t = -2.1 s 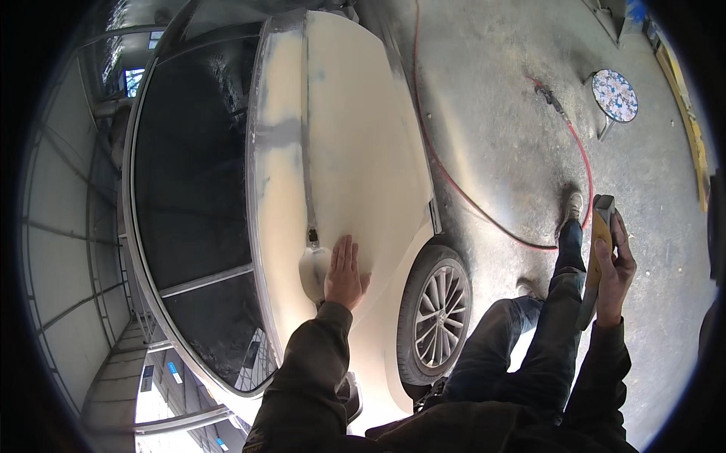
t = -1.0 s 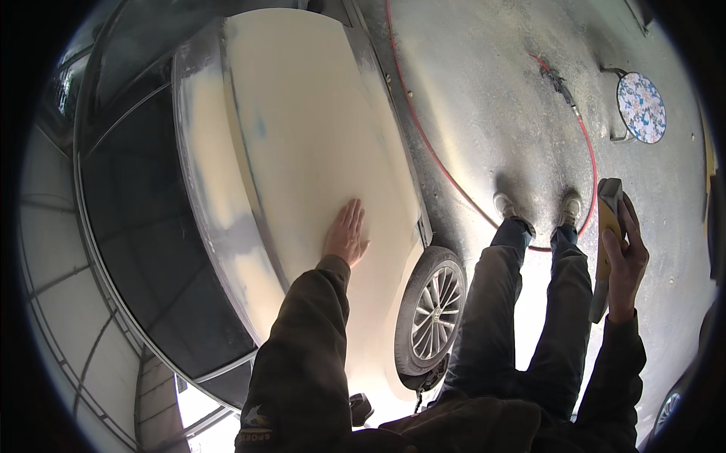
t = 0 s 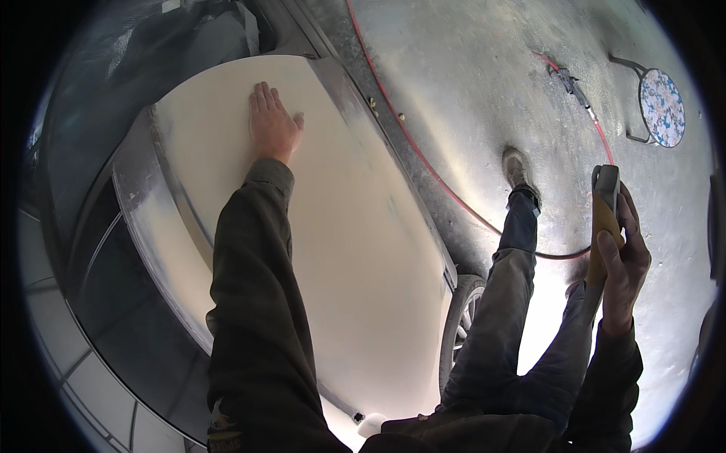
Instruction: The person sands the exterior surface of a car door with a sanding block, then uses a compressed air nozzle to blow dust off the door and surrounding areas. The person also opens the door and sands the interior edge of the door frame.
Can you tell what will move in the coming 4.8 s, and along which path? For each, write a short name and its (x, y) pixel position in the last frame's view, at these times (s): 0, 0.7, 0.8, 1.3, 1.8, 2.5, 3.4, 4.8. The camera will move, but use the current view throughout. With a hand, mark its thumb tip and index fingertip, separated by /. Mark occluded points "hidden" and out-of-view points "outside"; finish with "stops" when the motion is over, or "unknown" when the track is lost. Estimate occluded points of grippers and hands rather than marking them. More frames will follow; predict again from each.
yellow and gray sanding block: (604, 232) (634, 324) (629, 329) (612, 286) (571, 222) (622, 290) (578, 232) (619, 368)
left hand: (296, 113)/(271, 88) (390, 310)/(368, 292) (394, 318)/(372, 301) (311, 182)/(279, 153) (275, 84)/(252, 59) (339, 197)/(310, 169) (282, 89)/(256, 66) (400, 338)/(379, 322)
right hand: (602, 237)/(615, 199) (636, 322)/(649, 297) (631, 326)/(645, 303) (613, 285)/(626, 255) (569, 228)/(580, 193) (621, 299)/(635, 267) (579, 245)/(589, 208) (618, 368)/(636, 347)

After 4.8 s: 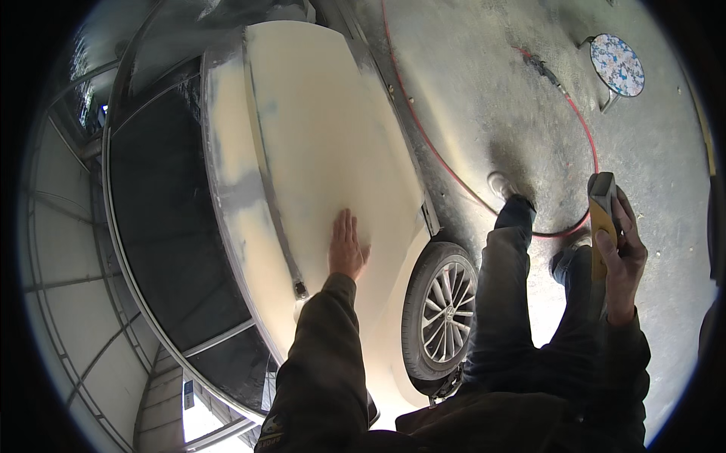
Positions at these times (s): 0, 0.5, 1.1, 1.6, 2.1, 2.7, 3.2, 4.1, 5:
yellow and gray sanding block: (601, 236) (420, 214) (365, 168) (334, 97) (325, 93) (312, 89) (299, 74) (337, 124) (335, 141)
left hand: (368, 245)/(351, 216) (291, 199)/(280, 171) (216, 126)/(202, 113) (227, 134)/(212, 118) (226, 134)/(212, 117) unknown
right hand: (599, 234)/(610, 201) (419, 191)/(430, 173) (358, 171)/(367, 148) (325, 111)/(327, 94) (318, 111)/(317, 96) (305, 108)/(300, 91) (291, 92)/(285, 78) (327, 137)/(326, 118) (325, 140)/(330, 122)

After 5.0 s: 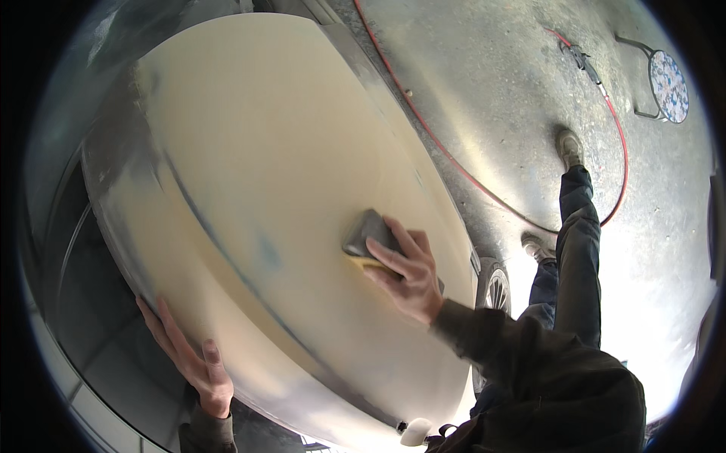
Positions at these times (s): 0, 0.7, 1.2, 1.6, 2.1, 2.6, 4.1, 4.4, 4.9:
yellow and gray sanding block: (386, 251) (382, 159) (364, 188) (346, 230) (333, 252) (334, 242) (365, 274) (304, 172) (349, 224)
right hand: (366, 248)/(366, 217) (365, 145)/(370, 122) (344, 187)/(346, 156) (332, 231)/(327, 193) (325, 264)/(319, 229) (317, 251)/(308, 214) (344, 302)/(328, 276) (303, 201)/(286, 170) (343, 246)/(327, 219)

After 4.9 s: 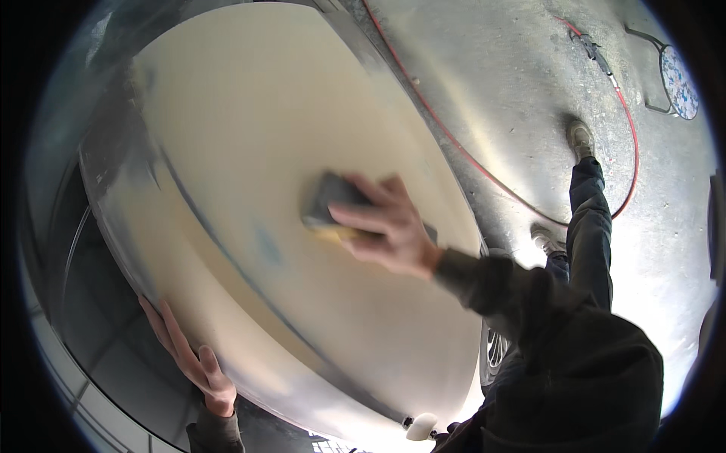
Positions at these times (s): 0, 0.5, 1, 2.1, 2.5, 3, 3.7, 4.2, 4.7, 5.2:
yellow and gray sanding block: (354, 217) (400, 265) (398, 262) (414, 219) (356, 85) (360, 158) (454, 320) (546, 225) (563, 257) (564, 292)
right hand: (348, 240)/(331, 213) (385, 281)/(375, 257) (378, 272)/(370, 248) (396, 228)/(393, 195) (346, 79)/(345, 60) (354, 184)/(340, 152) (452, 339)/(443, 327) (541, 247)/(540, 216) (558, 276)/(560, 250) (560, 305)/(563, 288)

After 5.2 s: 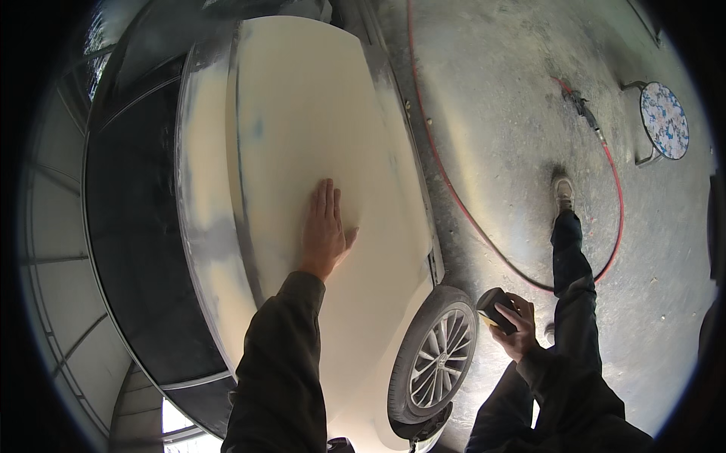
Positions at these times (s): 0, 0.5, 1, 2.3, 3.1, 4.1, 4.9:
yellow and gray sanding block: (499, 314) (502, 251) (509, 231) (529, 275) (530, 403) hidden (499, 452)
left hand: (356, 228)/(335, 190) (356, 117)/(341, 87) (374, 145)/(367, 113) (333, 249)/(315, 207) (383, 404)/(359, 386) outside outside/(459, 452)
right hand: (493, 330)/(497, 306) (493, 273)/(501, 240) (500, 253)/(508, 218) (518, 286)/(530, 248) (525, 399)/(533, 396) unknown

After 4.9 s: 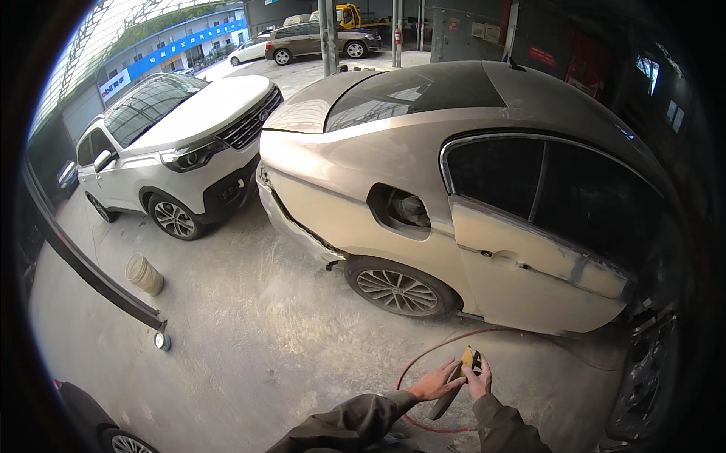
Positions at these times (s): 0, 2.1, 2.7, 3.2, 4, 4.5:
yellow and gray sanding block: (458, 379) (504, 349) (504, 342) (500, 345) (542, 438) outside
air blow gun with red hose: hidden (529, 428) (545, 405) (558, 386) (576, 376) (611, 328)
left hand: (463, 379)/(459, 357) (505, 346)/(498, 344) (510, 349)/(496, 338) (499, 343)/(496, 334) (548, 432)/(537, 433) outside
right hand: (465, 367)/(476, 352) (550, 426)/(553, 421) (565, 405)/(564, 407) (584, 385)/(579, 386) (594, 384)/(590, 380) (614, 335)/(617, 342)

